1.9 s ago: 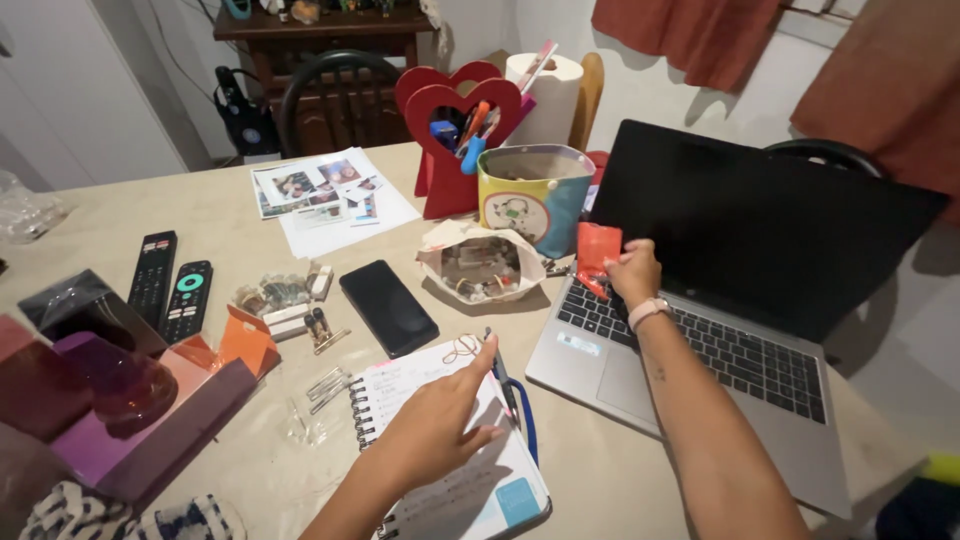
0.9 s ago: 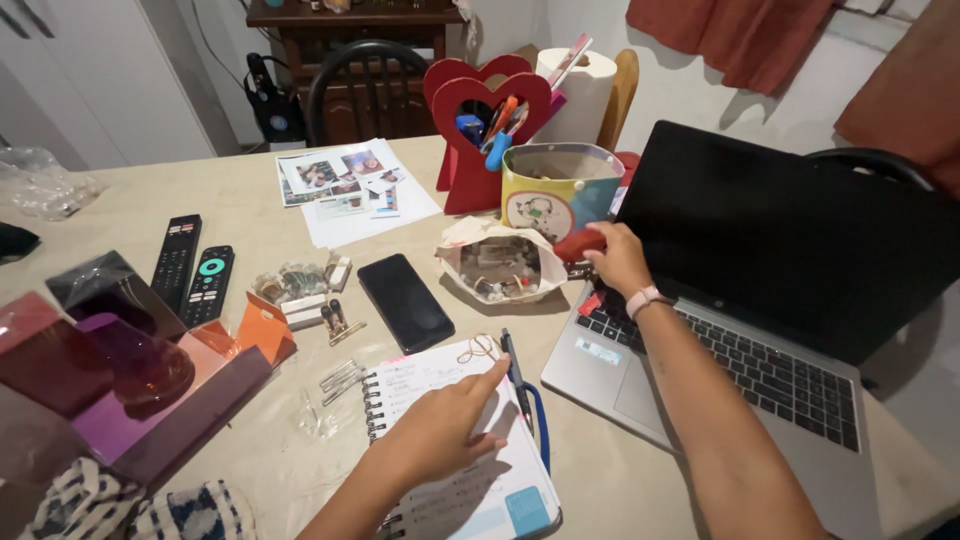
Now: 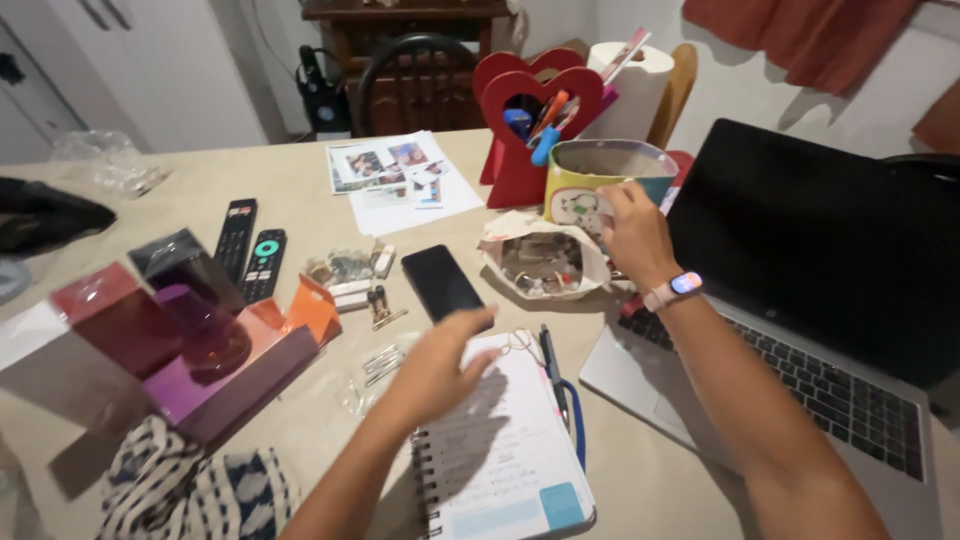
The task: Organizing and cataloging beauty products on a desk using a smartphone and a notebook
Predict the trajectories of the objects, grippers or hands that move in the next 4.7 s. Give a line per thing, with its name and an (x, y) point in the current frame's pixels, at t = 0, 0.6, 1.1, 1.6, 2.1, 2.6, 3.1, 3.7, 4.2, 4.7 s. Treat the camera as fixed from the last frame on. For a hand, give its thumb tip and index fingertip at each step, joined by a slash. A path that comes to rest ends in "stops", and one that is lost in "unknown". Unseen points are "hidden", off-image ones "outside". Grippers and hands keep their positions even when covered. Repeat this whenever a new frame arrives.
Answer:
black smartphone: (444, 285) (444, 285) (435, 290) (430, 284) (465, 229) (445, 233) (414, 268) (414, 268) (431, 251) (447, 240)
left hand: (496, 360)/(499, 315) (169, 303)/(119, 279) (201, 302)/(161, 286) (211, 312)/(179, 301) (207, 316)/(186, 303) (334, 290)/(324, 257) (378, 294)/(348, 222) (401, 294)/(342, 221) (219, 320)/(211, 292) (218, 403)/(167, 345)
right hand: (602, 218)/(596, 195) (487, 326)/(487, 308) (422, 318)/(475, 290) (412, 320)/(447, 261) (457, 231)/(467, 227) (490, 232)/(431, 244) (432, 297)/(405, 295) (422, 326)/(419, 303) (469, 278)/(437, 300) (493, 258)/(431, 283)

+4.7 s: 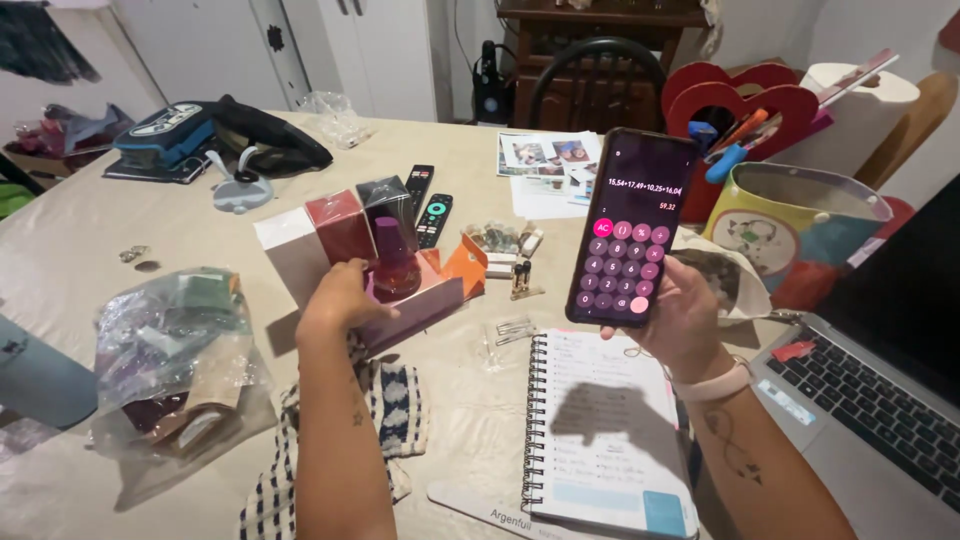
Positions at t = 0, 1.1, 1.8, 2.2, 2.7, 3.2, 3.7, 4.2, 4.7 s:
black smartphone: (631, 228) (548, 273) (596, 239) (597, 240) (594, 246) (591, 241) (588, 242) (591, 241) (596, 238)
black perfume box: (387, 207) (387, 207) (402, 209) (426, 200) (419, 201) stops
red perfume box: (341, 226) (341, 226) (341, 226) (341, 226) (378, 203) (375, 206) stops
white perfume box: (294, 252) (294, 252) (294, 252) (294, 252) (294, 252) (294, 252) (294, 252) (321, 247) (335, 225)
left hand: (392, 321)/(366, 265) (415, 316)/(377, 268) (407, 229)/(371, 193) (434, 210)/(395, 180) (406, 226)/(371, 172) (380, 222)/(360, 199) (390, 224)/(370, 196) (319, 257)/(306, 216) (335, 243)/(330, 211)
right hand: (678, 253)/(610, 263) (599, 274)/(533, 294) (646, 241)/(583, 252) (637, 252)/(589, 246) (633, 256)/(586, 247) (641, 241)/(577, 253) (635, 244)/(576, 255) (639, 238)/(574, 256) (648, 236)/(578, 253)

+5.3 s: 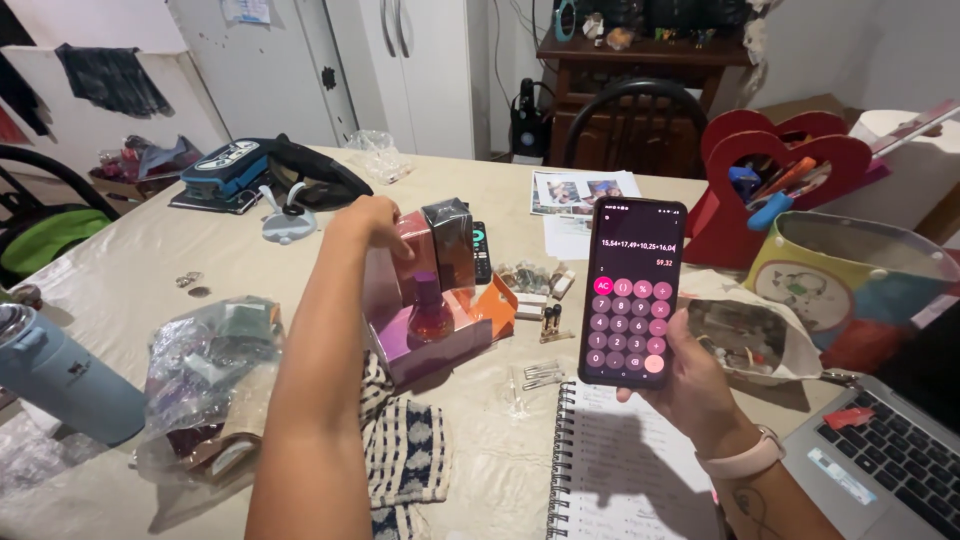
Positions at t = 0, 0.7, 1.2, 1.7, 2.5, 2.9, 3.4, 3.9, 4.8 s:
black smartphone: (631, 293) (631, 294) (620, 299) (614, 301) (617, 305) (610, 305) (615, 307) (590, 325) (568, 338)
purple perfume bottle: (429, 312) (429, 312) (429, 312) (429, 312) (429, 312) (429, 312) (429, 312) (429, 312) (434, 291)
left hand: (415, 261)/(400, 230) (450, 239)/(433, 218) (458, 232)/(430, 181) (429, 331)/(405, 287) (425, 324)/(423, 303) (424, 366)/(416, 304) (428, 322)/(422, 298) (439, 373)/(419, 303) (465, 332)/(438, 300)
right hand: (688, 295)/(612, 306) (687, 298)/(612, 309) (609, 378)/(608, 316) (648, 333)/(616, 335) (655, 308)/(608, 320) (665, 317)/(615, 329) (650, 326)/(610, 332) (641, 342)/(586, 357) (572, 420)/(565, 378)

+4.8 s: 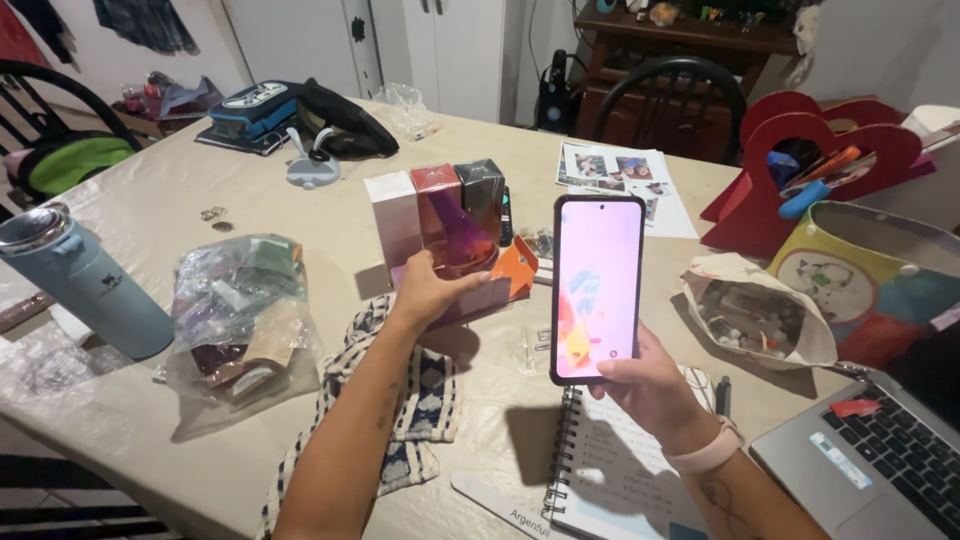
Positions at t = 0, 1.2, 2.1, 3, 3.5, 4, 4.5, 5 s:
black smartphone: (597, 289) (510, 351) (506, 367) (506, 367) (496, 368) stops
purple perfume bottle: (462, 237) (482, 239) (461, 252) stops
left hand: (489, 281)/(464, 248) (492, 299)/(479, 281) (471, 300)/(472, 288) (474, 298)/(470, 284) (468, 300)/(463, 291) stops
right hand: (594, 367)/(589, 328) (526, 431)/(511, 372) (525, 458)/(511, 398) (527, 455)/(512, 397) (504, 444)/(487, 405) (504, 446)/(490, 408) (516, 411)/(501, 402) (517, 439)/(500, 402)

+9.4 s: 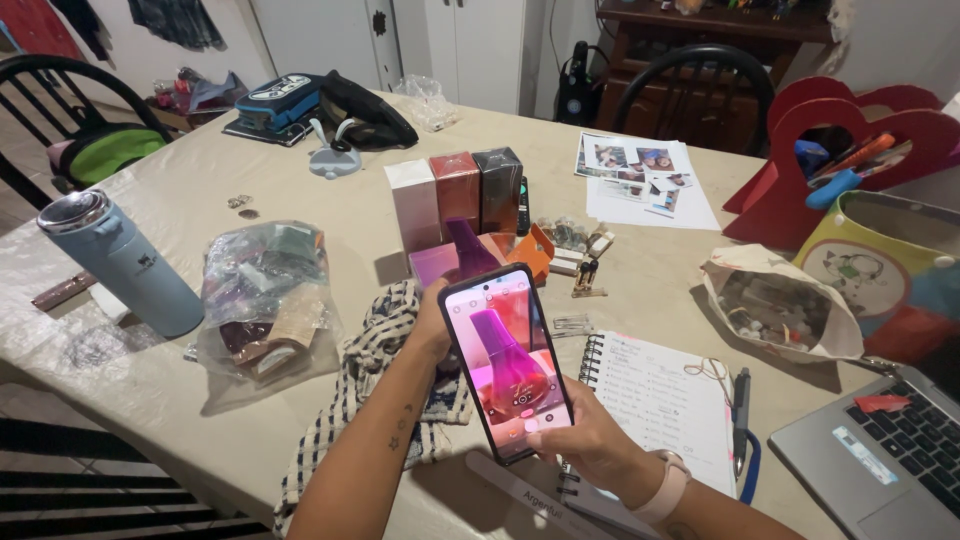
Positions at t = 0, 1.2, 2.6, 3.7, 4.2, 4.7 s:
black smartphone: (507, 363) (506, 364) (515, 357) (644, 269) stops
black and white patterned cloth: (370, 381) (370, 381) (370, 381) (370, 381) (408, 412) hidden
left hand: (477, 290)/(473, 294) (473, 293)/(468, 293) (490, 290)/(488, 296) (491, 289)/(447, 244) (403, 416)/(407, 369) unknown
right hand: (525, 443)/(509, 398) (523, 438)/(495, 399) (529, 433)/(512, 402) (693, 284)/(636, 290) (691, 284)/(636, 289) (684, 290)/(633, 272)

